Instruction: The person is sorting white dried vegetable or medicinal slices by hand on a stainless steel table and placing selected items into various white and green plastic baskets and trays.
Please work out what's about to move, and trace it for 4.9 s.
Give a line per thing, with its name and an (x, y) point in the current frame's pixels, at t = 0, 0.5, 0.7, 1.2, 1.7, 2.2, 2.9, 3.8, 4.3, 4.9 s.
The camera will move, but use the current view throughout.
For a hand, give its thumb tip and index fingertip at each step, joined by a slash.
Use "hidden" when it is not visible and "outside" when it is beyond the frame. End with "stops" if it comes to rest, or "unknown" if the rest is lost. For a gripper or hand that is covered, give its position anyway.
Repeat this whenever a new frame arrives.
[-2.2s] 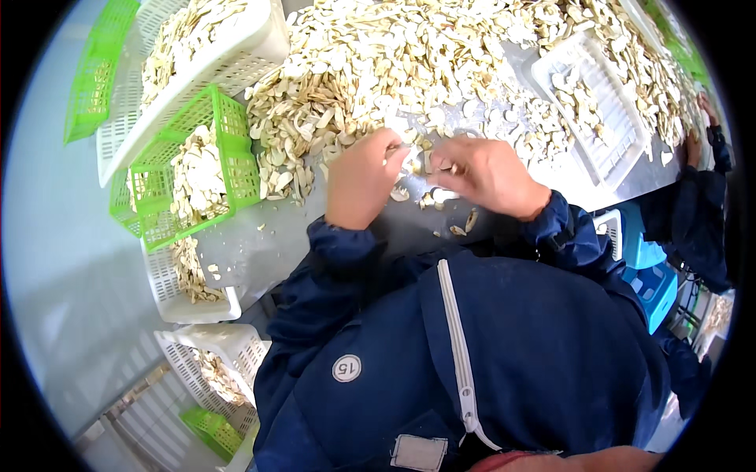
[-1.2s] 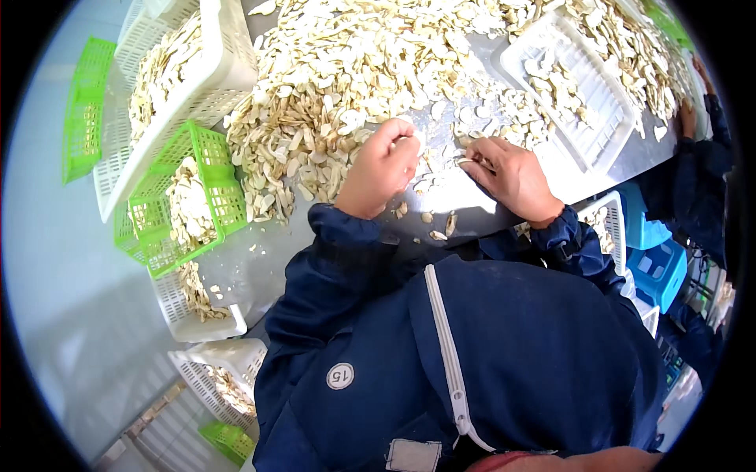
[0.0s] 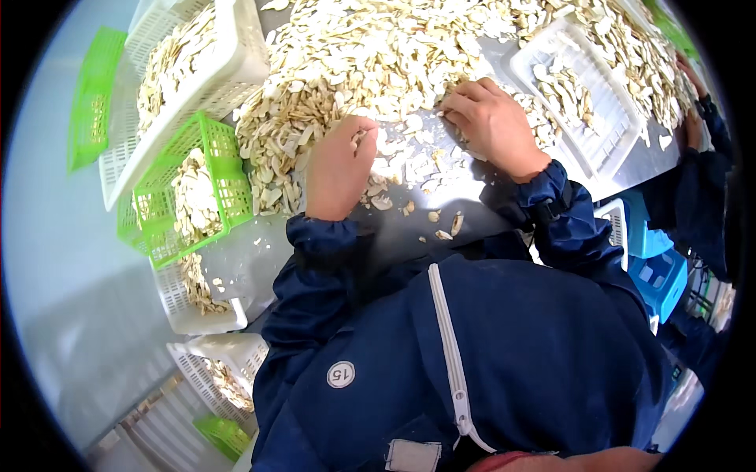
handful of dried white slices: hidden hidden hidden hidden (399, 135) (402, 129) (408, 147) (404, 141) (447, 140) (440, 135)
small bunch of dried white slices: (358, 139) (364, 143) (367, 145) (342, 169) (314, 198) (336, 175) hidden (326, 178) hidden hidden
left hand: (371, 135)/(371, 133) (411, 136)/(405, 133) (376, 142)/(371, 131) (388, 152)/(380, 134) (302, 167)/(314, 163) (355, 163)/(354, 155) (361, 160)/(347, 148) (345, 168)/(349, 171) (396, 157)/(394, 143) (383, 161)/(372, 154)
right hand: (456, 117)/(449, 106) (435, 245)/(431, 242) (453, 193)/(448, 190) (401, 131)/(406, 119) (398, 147)/(400, 129) (400, 146)/(396, 135) (402, 157)/(403, 141) (392, 149)/(390, 140) (442, 118)/(434, 127) (430, 142)/(430, 138)

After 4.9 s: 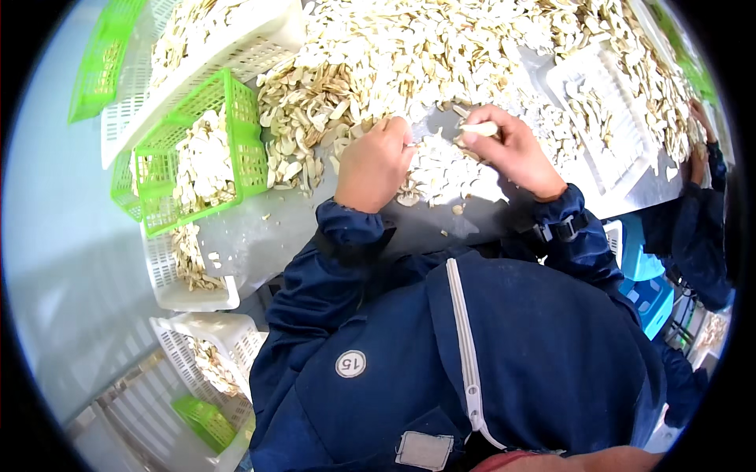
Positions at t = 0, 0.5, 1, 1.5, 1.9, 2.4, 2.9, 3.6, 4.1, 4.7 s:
handful of dried white slices: (477, 132) (503, 137) (493, 142) (509, 146) (465, 160) (480, 150) (472, 181) (476, 180) (537, 154) (596, 130)
small bunch of dried white slices: hidden hidden (382, 143) (405, 158) (386, 168) (356, 183) (384, 177) (422, 169) hidden hidden
left hand: (414, 148)/(405, 140) (429, 152)/(421, 138) (408, 147)/(397, 147) (410, 167)/(403, 157) (408, 174)/(398, 164) (363, 165)/(366, 160) (432, 187)/(430, 178) (436, 167)/(431, 159) (484, 166)/(482, 156) (398, 175)/(393, 158)
right hand: (468, 137)/(466, 133) (495, 119)/(484, 125) (479, 148)/(487, 138) (483, 154)/(492, 154) (441, 169)/(439, 160) (452, 152)/(451, 158) (457, 183)/(450, 184) (476, 146)/(454, 163) (465, 136)/(452, 142) (611, 108)/(601, 88)

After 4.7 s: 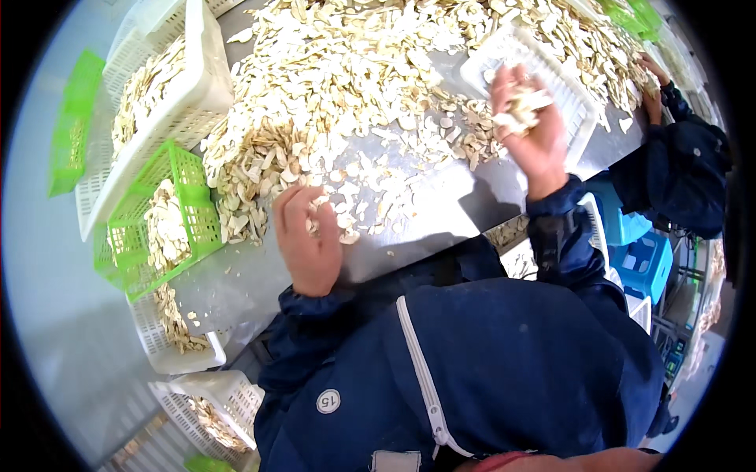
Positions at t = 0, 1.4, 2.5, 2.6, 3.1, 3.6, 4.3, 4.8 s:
small bunch of dried white slices: hidden (330, 205) (336, 209) (337, 211) (326, 211) (302, 228) (311, 210) (298, 243)
left hand: (328, 207)/(319, 192) (334, 212)/(324, 196) (348, 213)/(332, 207) (349, 213)/(333, 208) (295, 195)/(326, 193) (290, 211)/(299, 203) (299, 194)/(304, 191) (282, 226)/(294, 216)
right hand: (534, 80)/(516, 64) (337, 189)/(320, 171) (408, 131)/(407, 126) (399, 136)/(403, 124) (346, 192)/(339, 185) (343, 180)/(341, 177) (177, 295)/(157, 282) (392, 205)/(368, 196)

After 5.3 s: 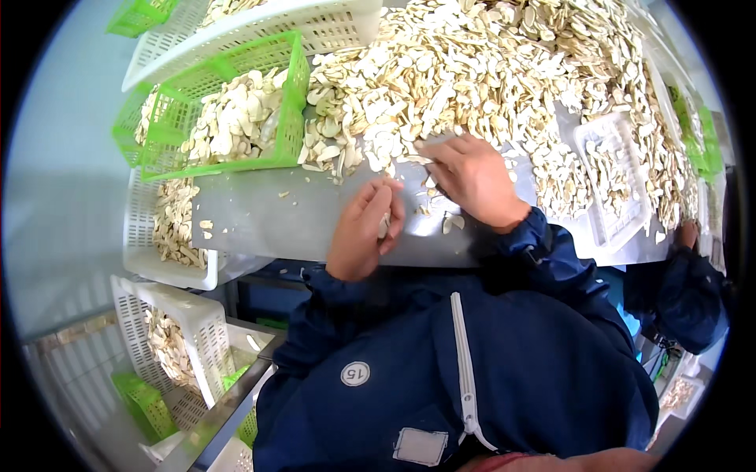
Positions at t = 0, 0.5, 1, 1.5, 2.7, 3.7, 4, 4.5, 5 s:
small bunch of dried white slices: (384, 225) (366, 221) (409, 218) (410, 219) (397, 189) (370, 218) (344, 174) (385, 175) (339, 167)
left hand: (386, 188)/(400, 188) (355, 187)/(375, 184) (404, 182)/(428, 182) (407, 181)/(430, 185) (417, 181)/(410, 172) (366, 180)/(383, 178) (362, 163)/(371, 169) (397, 175)/(379, 168) (345, 153)/(343, 149)
right hand: (434, 166)/(428, 150) (431, 179)/(416, 154) (455, 155)/(448, 143) (441, 149)/(425, 133) (439, 180)/(422, 150) (429, 135)/(430, 120) (425, 122)/(416, 121) (414, 140)/(417, 131) (424, 127)/(419, 129)

